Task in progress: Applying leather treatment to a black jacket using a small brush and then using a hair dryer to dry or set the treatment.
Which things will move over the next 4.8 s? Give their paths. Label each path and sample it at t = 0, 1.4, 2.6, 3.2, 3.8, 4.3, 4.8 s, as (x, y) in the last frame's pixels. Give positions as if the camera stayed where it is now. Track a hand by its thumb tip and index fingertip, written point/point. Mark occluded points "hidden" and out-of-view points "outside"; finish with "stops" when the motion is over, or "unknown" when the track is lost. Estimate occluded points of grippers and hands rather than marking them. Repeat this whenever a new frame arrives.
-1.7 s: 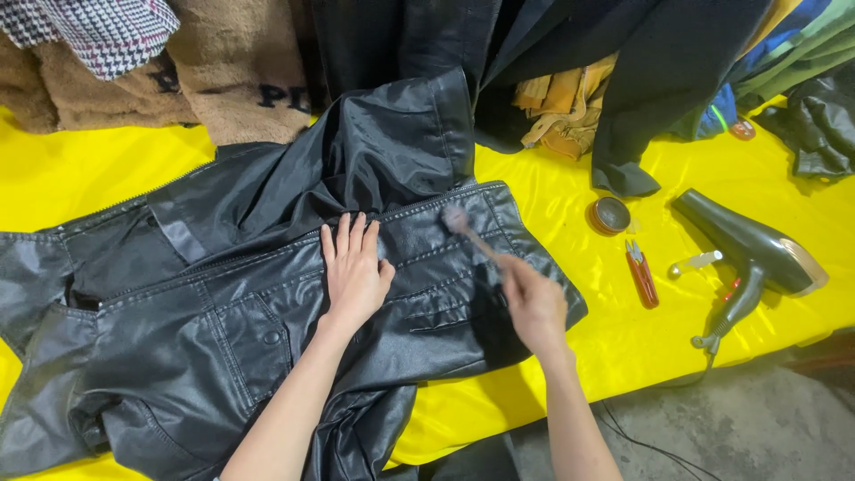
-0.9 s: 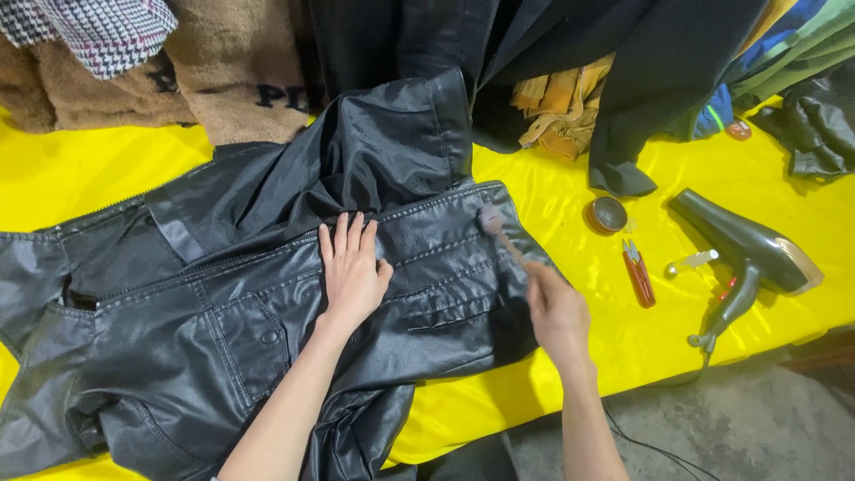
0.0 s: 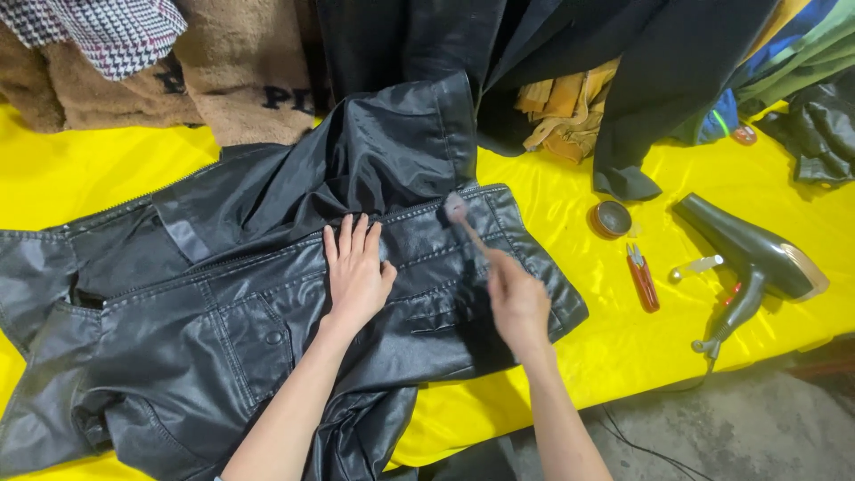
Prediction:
small wooden-handled brush: (474, 237) (475, 259) (484, 255) (464, 258) (416, 259) (450, 265) (472, 260)
right hand: (496, 273)/(489, 254) (501, 301)/(491, 283) (513, 293)/(505, 272) (493, 295)/(484, 277) (441, 292)/(433, 276) (471, 306)/(462, 286) (495, 301)/(485, 284)

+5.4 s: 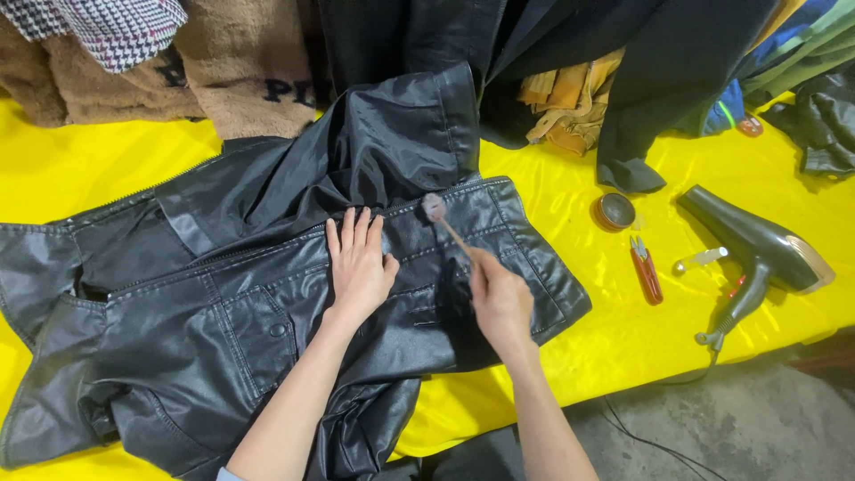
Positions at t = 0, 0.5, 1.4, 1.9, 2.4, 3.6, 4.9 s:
small wooden-handled brush: (453, 234) (491, 249) (500, 224) (514, 248) (475, 238) (513, 248) (446, 250)
right hand: (477, 269)/(468, 253) (518, 292)/(512, 274) (524, 258)/(522, 243) (540, 285)/(536, 268) (502, 269)/(497, 255) (539, 286)/(534, 266) (466, 287)/(458, 272)

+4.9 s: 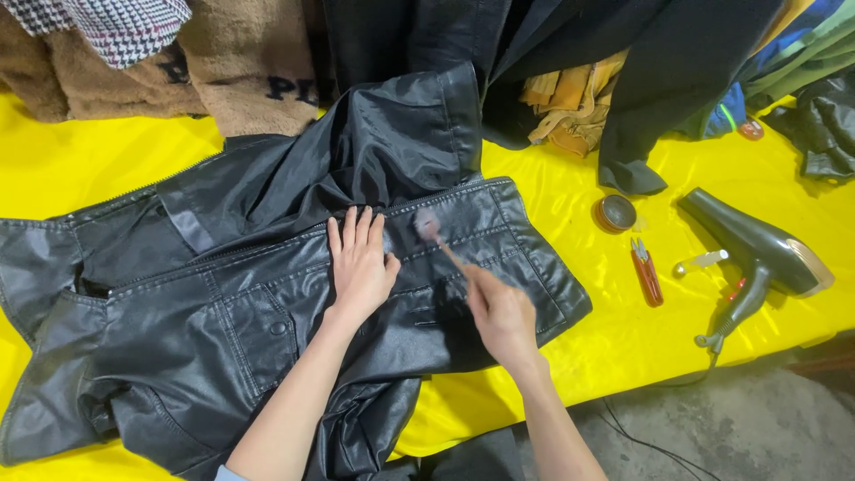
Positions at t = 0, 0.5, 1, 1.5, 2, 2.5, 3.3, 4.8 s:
small wooden-handled brush: (448, 250) (470, 261) (629, 243) (621, 247) stops
small clear spray bottle with white top: (703, 261) (703, 261) (703, 261) (716, 255) (728, 250) (725, 218) (425, 233) (512, 207)
right hand: (468, 287)/(460, 272) (497, 300)/(489, 283) (634, 269)/(633, 258) (677, 251)/(704, 233) (690, 253)/(719, 235) (709, 203)/(777, 182) (409, 241)/(414, 219) (499, 213)/(503, 199)

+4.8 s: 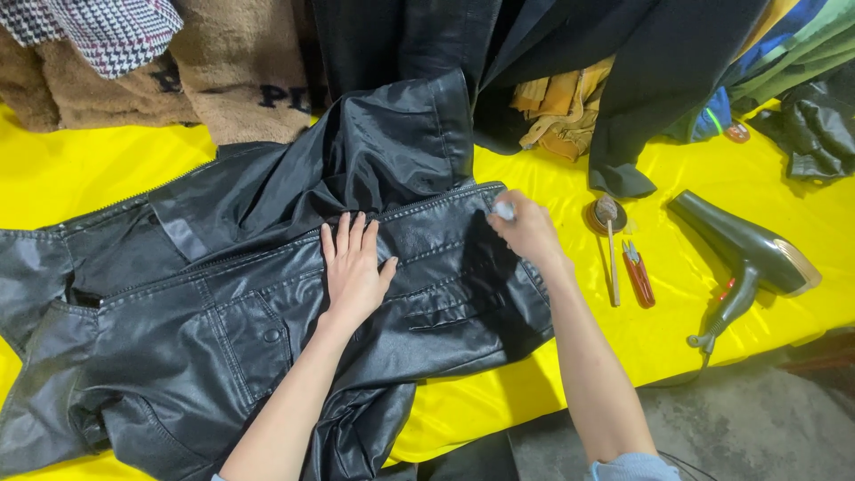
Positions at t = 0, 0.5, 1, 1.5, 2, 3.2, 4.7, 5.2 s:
small clear spray bottle with white top: (504, 211) (466, 212) (412, 232) (480, 218) (466, 213) (409, 231) (714, 264) (699, 270)
right hand: (492, 218)/(496, 204) (454, 215)/(454, 203) (395, 241)/(393, 222) (466, 226)/(468, 208) (454, 222)/(458, 205) (393, 238)/(396, 220) (704, 257)/(711, 259) (701, 265)/(767, 257)

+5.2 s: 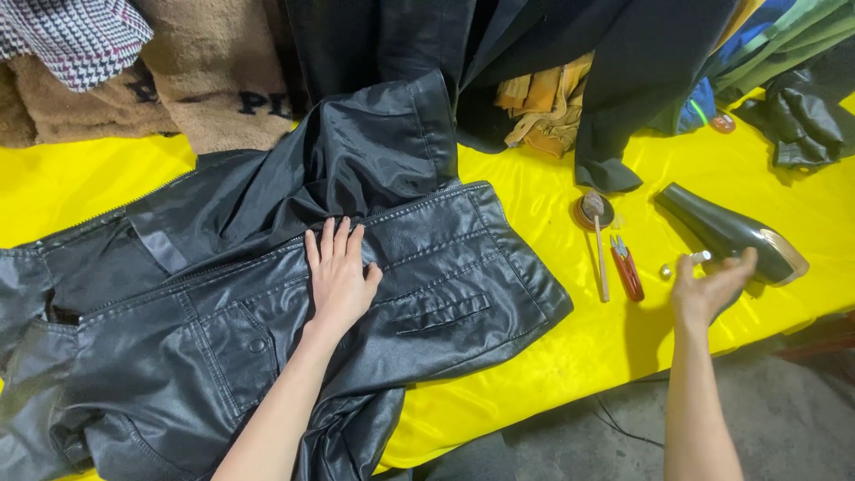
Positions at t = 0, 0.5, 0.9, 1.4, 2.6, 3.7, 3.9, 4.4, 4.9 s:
small wooden-handled brush: (598, 246) (602, 244) (538, 225) (466, 248) (450, 252) (439, 245) (484, 230) (447, 260) (406, 271)
right hand: (687, 257)/(751, 248) (595, 283)/(607, 270) (563, 272)/(557, 254) (493, 297)/(487, 264) (480, 302)/(464, 264) (473, 286)/(455, 256) (504, 276)/(491, 244) (481, 306)/(462, 275) (443, 312)/(422, 283)

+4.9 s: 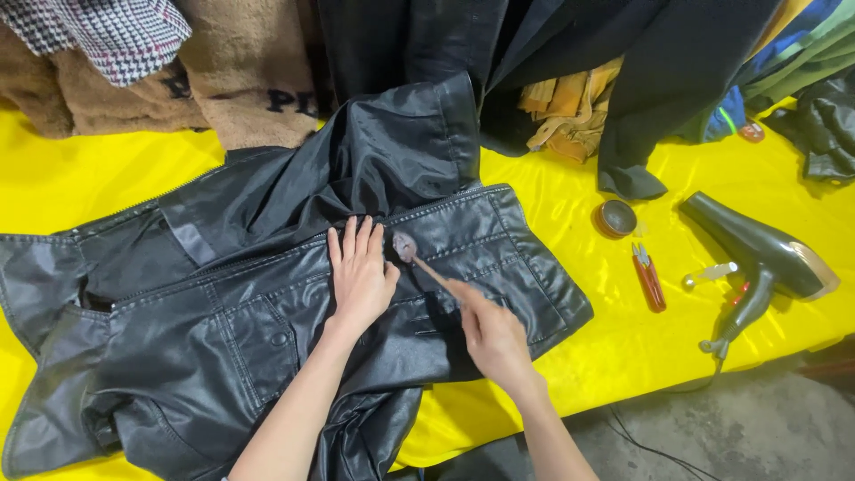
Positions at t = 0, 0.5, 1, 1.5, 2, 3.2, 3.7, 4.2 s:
small wooden-handled brush: (429, 270) (458, 242) (522, 251) (503, 233) (433, 249) (437, 252) (488, 241) (504, 255)
right hand: (464, 312)/(444, 282) (484, 288)/(470, 256) (543, 303)/(532, 270) (520, 277)/(512, 247) (457, 296)/(443, 266) (469, 300)/(451, 265) (515, 288)/(499, 257) (526, 309)/(515, 272)

